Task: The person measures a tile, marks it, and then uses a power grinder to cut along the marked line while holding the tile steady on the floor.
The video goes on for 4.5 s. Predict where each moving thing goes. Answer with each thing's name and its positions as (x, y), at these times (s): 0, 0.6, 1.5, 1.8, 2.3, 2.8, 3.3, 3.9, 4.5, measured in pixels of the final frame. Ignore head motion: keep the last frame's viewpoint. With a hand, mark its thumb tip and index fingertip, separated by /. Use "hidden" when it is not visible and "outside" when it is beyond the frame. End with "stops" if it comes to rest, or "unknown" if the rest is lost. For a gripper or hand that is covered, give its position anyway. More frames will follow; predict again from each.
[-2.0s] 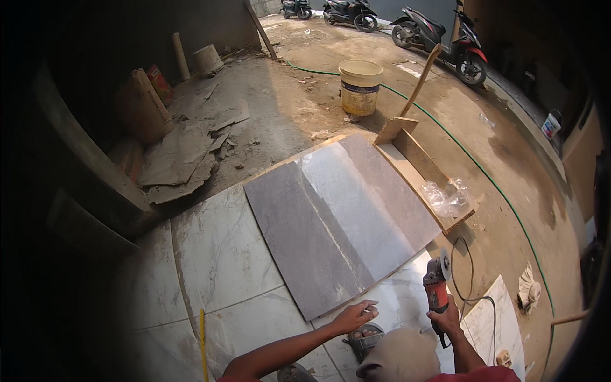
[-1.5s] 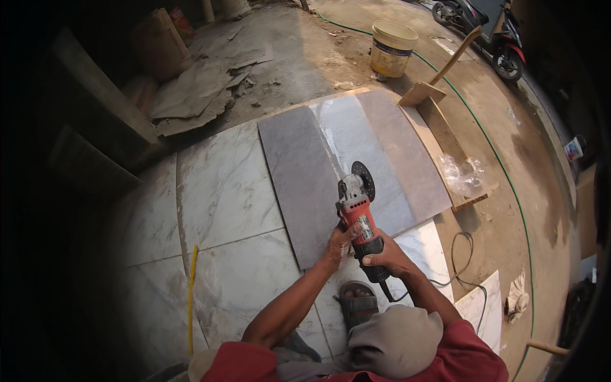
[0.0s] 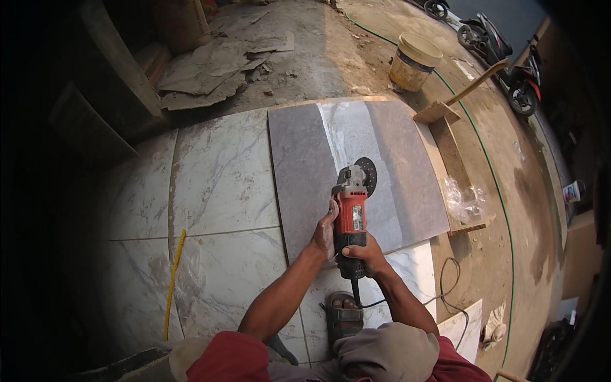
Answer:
red and black angle grinder: (352, 218) (358, 216) (318, 122) (312, 114) (313, 119) stops
left hand: (330, 198)/(357, 204) (335, 192)/(357, 197) (320, 212)/(312, 173) (318, 211)/(309, 172) unknown
right hand: (345, 251)/(342, 240) (351, 247)/(350, 233) (311, 133)/(313, 135) (304, 125)/(306, 128) (304, 128)/(308, 132) stops

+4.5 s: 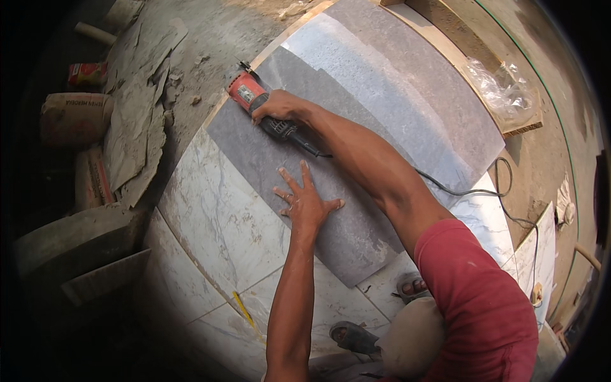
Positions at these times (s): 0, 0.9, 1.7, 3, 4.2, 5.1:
red and black angle grinder: (256, 100) (257, 103) (259, 105) (265, 109) (268, 115) (273, 118)
right hand: (252, 121)/(266, 119) (254, 125)/(265, 123) (257, 128)/(273, 126) (262, 132)/(276, 129) (269, 139)/(281, 136) (274, 144)/(286, 140)

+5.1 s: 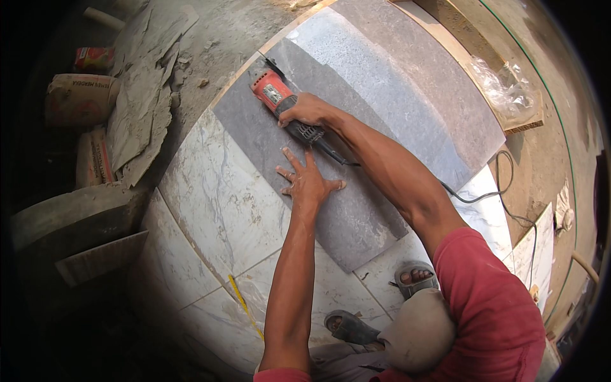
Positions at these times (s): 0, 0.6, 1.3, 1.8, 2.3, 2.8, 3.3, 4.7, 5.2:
red and black angle grinder: (281, 99) (283, 104) (289, 109) (293, 113) (296, 116) (300, 119) (303, 123) (312, 134) (317, 138)
right hand: (280, 124)/(292, 122) (285, 128)/(295, 124) (290, 134)/(300, 129) unknown

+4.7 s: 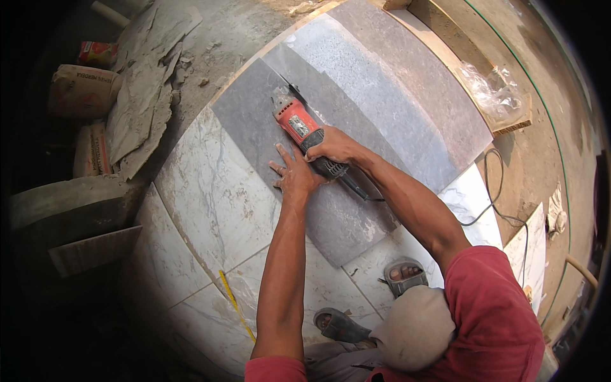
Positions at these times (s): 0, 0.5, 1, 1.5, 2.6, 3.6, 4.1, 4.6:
red and black angle grinder: (305, 132) (308, 136) (312, 140) (314, 142) (322, 150) (326, 157) (329, 161) (333, 165)
right hand: (310, 157)/(312, 146) (314, 162)/(314, 151) (317, 166)/(316, 154) (319, 169)/(319, 157) (329, 178)/(327, 162) (332, 186)/(333, 174) (336, 191)/(337, 177) (338, 194)/(338, 180)

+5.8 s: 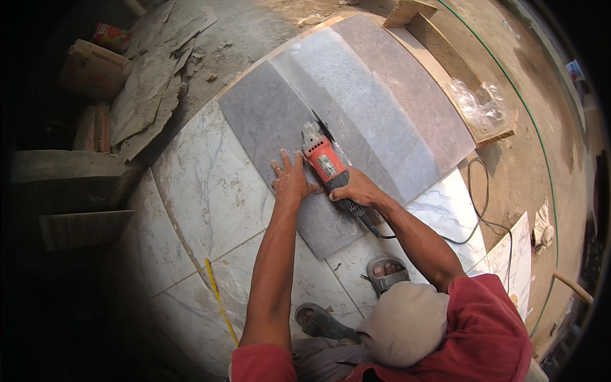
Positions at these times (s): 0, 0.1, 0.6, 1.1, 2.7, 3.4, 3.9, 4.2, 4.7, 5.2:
red and black angle grinder: (329, 169) (330, 170) (334, 175) (337, 180) (348, 194) (349, 198) (351, 202) (354, 206) (357, 210) (359, 213)
right hand: (333, 197)/(334, 182) (334, 198)/(334, 182) (338, 203)/(340, 183) (341, 208)/(343, 187) (351, 222)/(353, 200) (354, 227)/(356, 204) (356, 231)/(359, 207) (359, 235)/(360, 210) (361, 238)/(363, 213) (363, 242)/(365, 217)

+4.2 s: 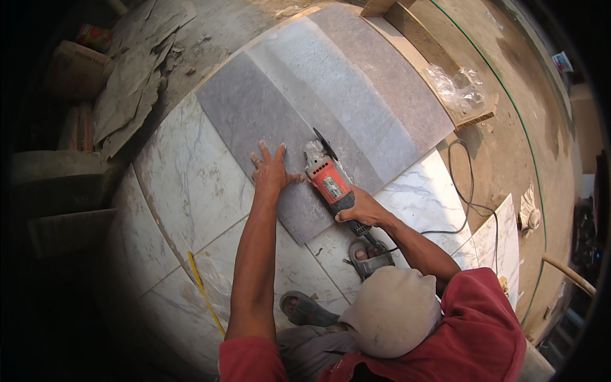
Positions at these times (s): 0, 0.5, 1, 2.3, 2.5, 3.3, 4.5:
red and black angle grinder: (333, 189) (336, 193) (338, 196) (348, 207) (349, 208) (354, 215) (362, 224)
right hand: (339, 218)/(339, 194) (341, 221)/(342, 197) (344, 225)/(344, 201) (353, 237)/(352, 212) (354, 238)/(353, 213) (359, 245)/(359, 222) (367, 255)/(366, 230)

